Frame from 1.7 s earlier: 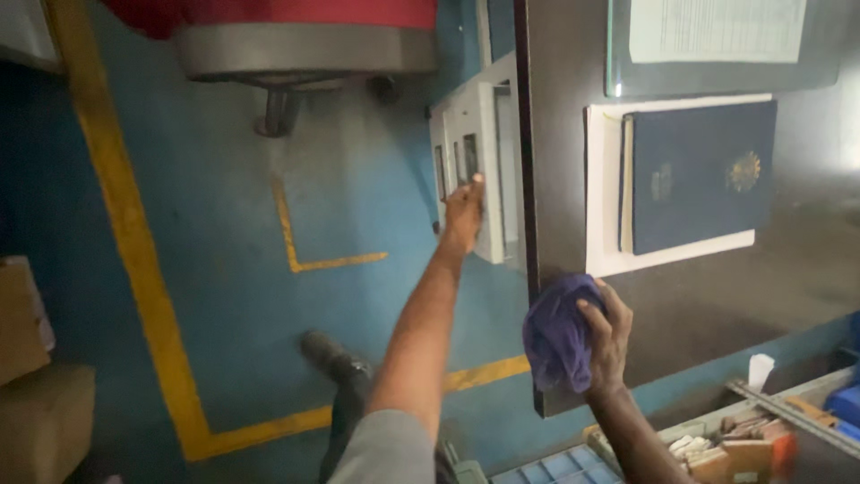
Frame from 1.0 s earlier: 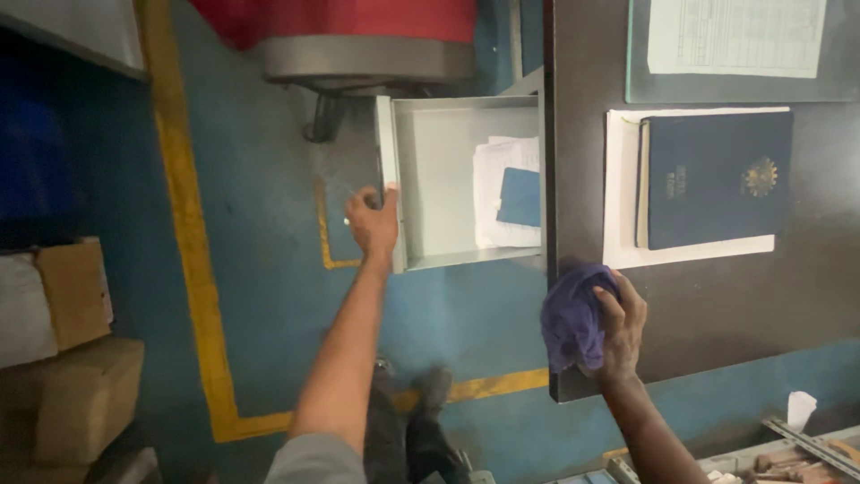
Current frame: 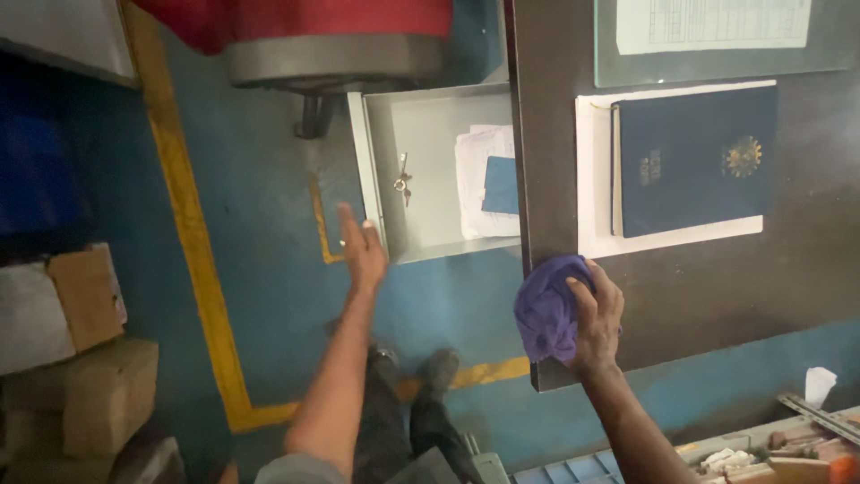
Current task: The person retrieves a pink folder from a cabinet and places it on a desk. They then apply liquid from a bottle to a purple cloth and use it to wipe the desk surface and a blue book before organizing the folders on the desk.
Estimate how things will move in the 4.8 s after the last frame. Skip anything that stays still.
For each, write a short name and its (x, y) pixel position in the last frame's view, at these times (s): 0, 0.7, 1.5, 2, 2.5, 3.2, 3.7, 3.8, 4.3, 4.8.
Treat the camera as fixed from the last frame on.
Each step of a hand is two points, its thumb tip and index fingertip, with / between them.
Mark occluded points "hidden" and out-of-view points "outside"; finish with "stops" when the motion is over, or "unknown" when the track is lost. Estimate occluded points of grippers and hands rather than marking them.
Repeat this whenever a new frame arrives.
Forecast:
purple cloth: (550, 309) (551, 307) (549, 317) (552, 307) (550, 309) (550, 311) (551, 317) (548, 322) (619, 396) outside
grey metal drawer with lock: (434, 172) (478, 164) (503, 168) (503, 168) (503, 168) (503, 168) (503, 168) (503, 168) hidden hidden
left hand: (369, 219)/(343, 200) (495, 215)/(457, 200) (504, 193)/(474, 184) (458, 173)/(440, 159) (470, 196)/(436, 195) (498, 257)/(492, 248) (510, 241)/(541, 248) (518, 255)/(531, 248) (606, 453)/(579, 394) outside
right hand: (539, 316)/(572, 280) (541, 318)/(576, 276) (550, 314)/(574, 285) (545, 314)/(576, 278) (540, 318)/(576, 280) (543, 318)/(574, 281) (539, 327)/(577, 293) (542, 325)/(575, 293) (630, 404)/(619, 364) outside

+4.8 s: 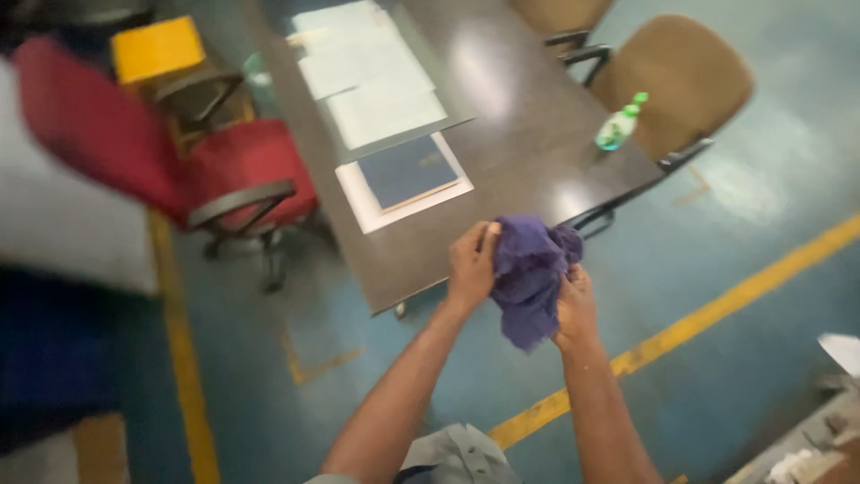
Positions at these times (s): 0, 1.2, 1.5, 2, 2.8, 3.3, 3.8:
purple cloth: (529, 276) (810, 188) (822, 139) outside outside outside outside
green pump bottle: (618, 126) (632, 118) (634, 104) outside outside outside outside
left hand: (495, 228)/(495, 231) (640, 129)/(606, 117) (636, 100)/(621, 102) outside outside outside outside
right hand: (552, 262)/(547, 249) (826, 172)/(837, 166) (838, 121)/(842, 113) outside outside outside outside

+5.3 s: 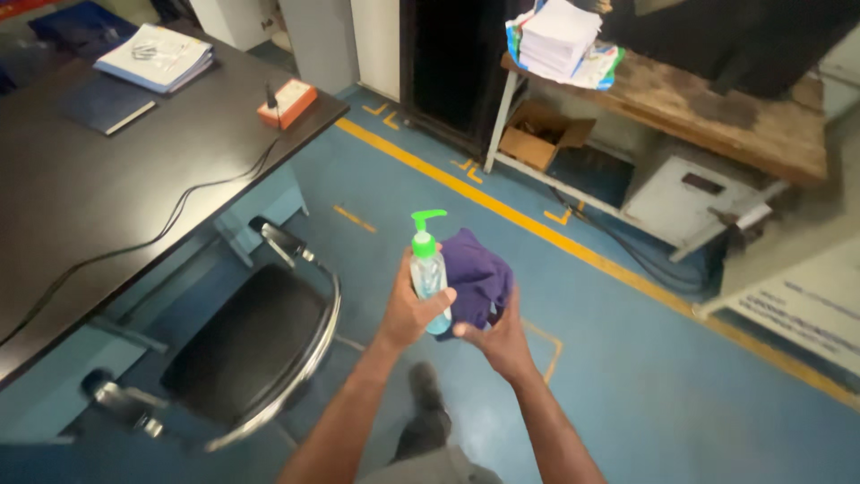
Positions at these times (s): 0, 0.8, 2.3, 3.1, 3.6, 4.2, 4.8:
purple cloth: (474, 278) (492, 57) outside (169, 11) (224, 49) (190, 74) (135, 118)
green pump bottle: (430, 278) (446, 40) outside (224, 59) (226, 67) stops
left hand: (450, 292)/(433, 245) (466, 46)/(440, 29) outside (218, 54)/(221, 62) (223, 63)/(227, 70) (193, 52)/(204, 54) (139, 61)/(157, 63)
right hand: (454, 326)/(485, 276) (496, 45)/(502, 39) outside (183, 12)/(165, 6) (228, 42)/(220, 51) (197, 66)/(198, 72) (145, 113)/(136, 126)

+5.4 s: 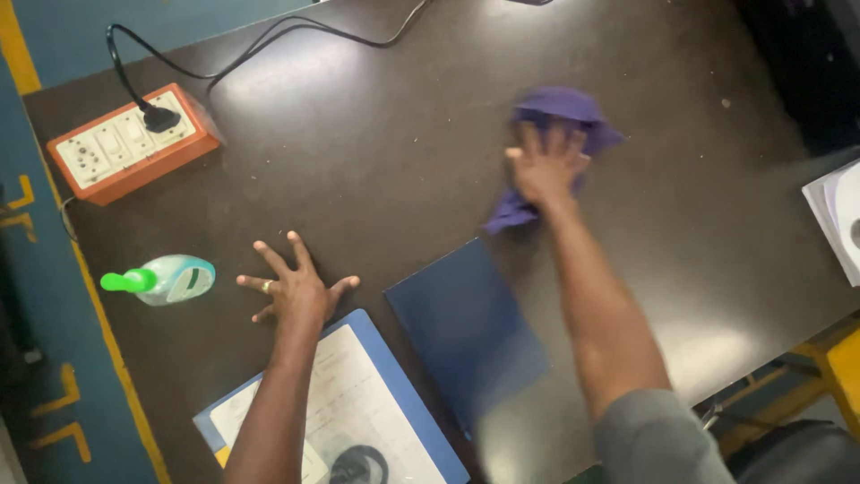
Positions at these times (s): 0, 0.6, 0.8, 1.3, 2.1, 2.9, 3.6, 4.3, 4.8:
purple cloth: (554, 141) (606, 243) (531, 251) (545, 229) (420, 299) (545, 405) (556, 337) (790, 265) (689, 170)
plain dark blue book: (466, 329) (466, 329) (466, 329) (488, 301) outside outside (530, 466) (554, 323) (562, 316)
left hand: (359, 283)/(293, 232) (360, 280)/(306, 236) (395, 281)/(354, 246) (486, 322)/(422, 333) outside outside outside/(491, 469) (542, 332)/(506, 324) (588, 214)/(553, 191)
right hand: (503, 154)/(520, 126) (562, 250)/(569, 221) (516, 279)/(509, 254) (517, 289)/(516, 247) (421, 324)/(394, 296) (543, 439)/(529, 407) (550, 371)/(537, 340) (760, 248)/(788, 229) (658, 188)/(667, 157)

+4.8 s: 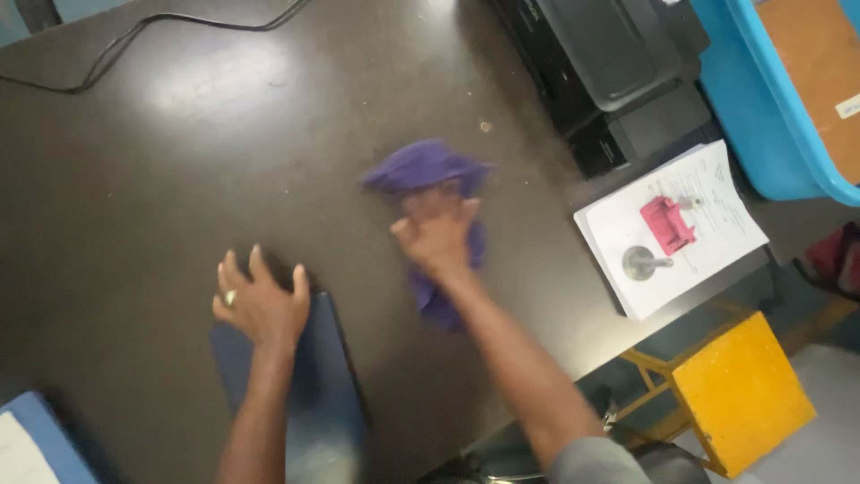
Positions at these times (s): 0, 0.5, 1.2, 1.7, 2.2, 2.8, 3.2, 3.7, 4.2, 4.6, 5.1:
purple cloth: (433, 208) (386, 118) (198, 97) (409, 40) (103, 171) (430, 138) (478, 245) (472, 318) (404, 357) (411, 368) (411, 368)
plain dark blue book: (298, 383) (298, 383) (298, 383) (298, 383) (298, 383) (298, 383) (298, 383) (298, 383) (298, 383) (275, 415) (204, 437)
left hand: (300, 268)/(251, 246) (331, 185)/(273, 153) (327, 191)/(276, 160) (317, 185)/(273, 161) (123, 289)/(60, 280) (132, 288)/(68, 290) (401, 259)/(378, 217) (412, 399)/(395, 360) outside/(274, 463) outside outside
right hand: (398, 230)/(408, 195) (354, 146)/(360, 104) (187, 142)/(173, 101) (374, 60)/(392, 33) (95, 222)/(75, 179) (401, 165)/(408, 132) (456, 278)/(461, 243) (442, 349)/(451, 316) (373, 395)/(377, 354) (311, 464)/(327, 425) outside/(254, 447)

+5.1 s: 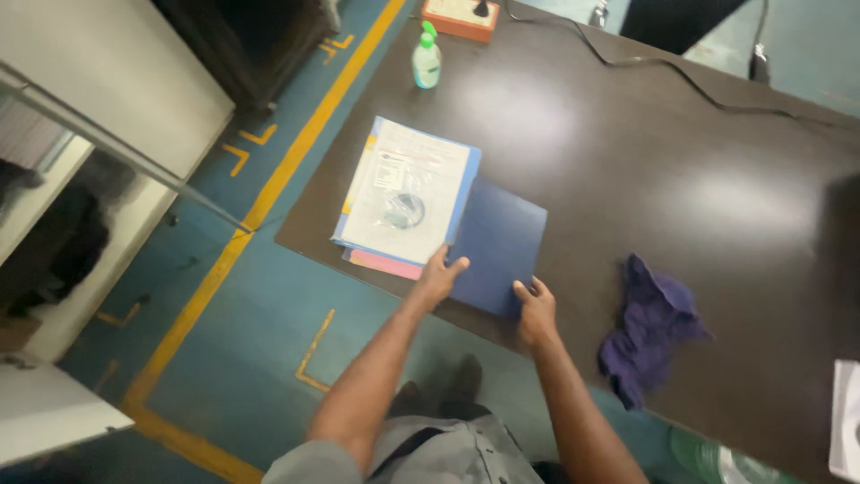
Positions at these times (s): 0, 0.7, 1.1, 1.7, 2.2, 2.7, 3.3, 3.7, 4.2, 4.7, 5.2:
plain dark blue book: (496, 247) (415, 184) (416, 188) (371, 112) (393, 146) (397, 182) (411, 163) (417, 180) (452, 171) (505, 196) (431, 190)
clear plastic bag with label and metal part: (400, 192) (400, 192) (400, 192) (400, 192) (400, 192) (400, 192) (400, 192) (400, 192) (400, 192) (403, 193) (329, 106)
left hand: (467, 261)/(453, 243) (376, 192)/(361, 179) (374, 194)/(362, 178) (360, 127)/(388, 138) (362, 144)/(359, 155) (357, 160)/(347, 160) (373, 153)/(363, 155) (377, 175)/(368, 169) (382, 172)/(386, 175) (405, 212)/(392, 176) (324, 132)/(315, 102)
right hand: (516, 284)/(525, 275) (429, 210)/(443, 200) (430, 204)/(443, 202) (379, 156)/(371, 171) (396, 158)/(403, 151) (430, 162)/(435, 148) (427, 192)/(440, 175) (429, 214)/(444, 196) (468, 205)/(480, 196) (515, 233)/(529, 227) (449, 216)/(459, 203)

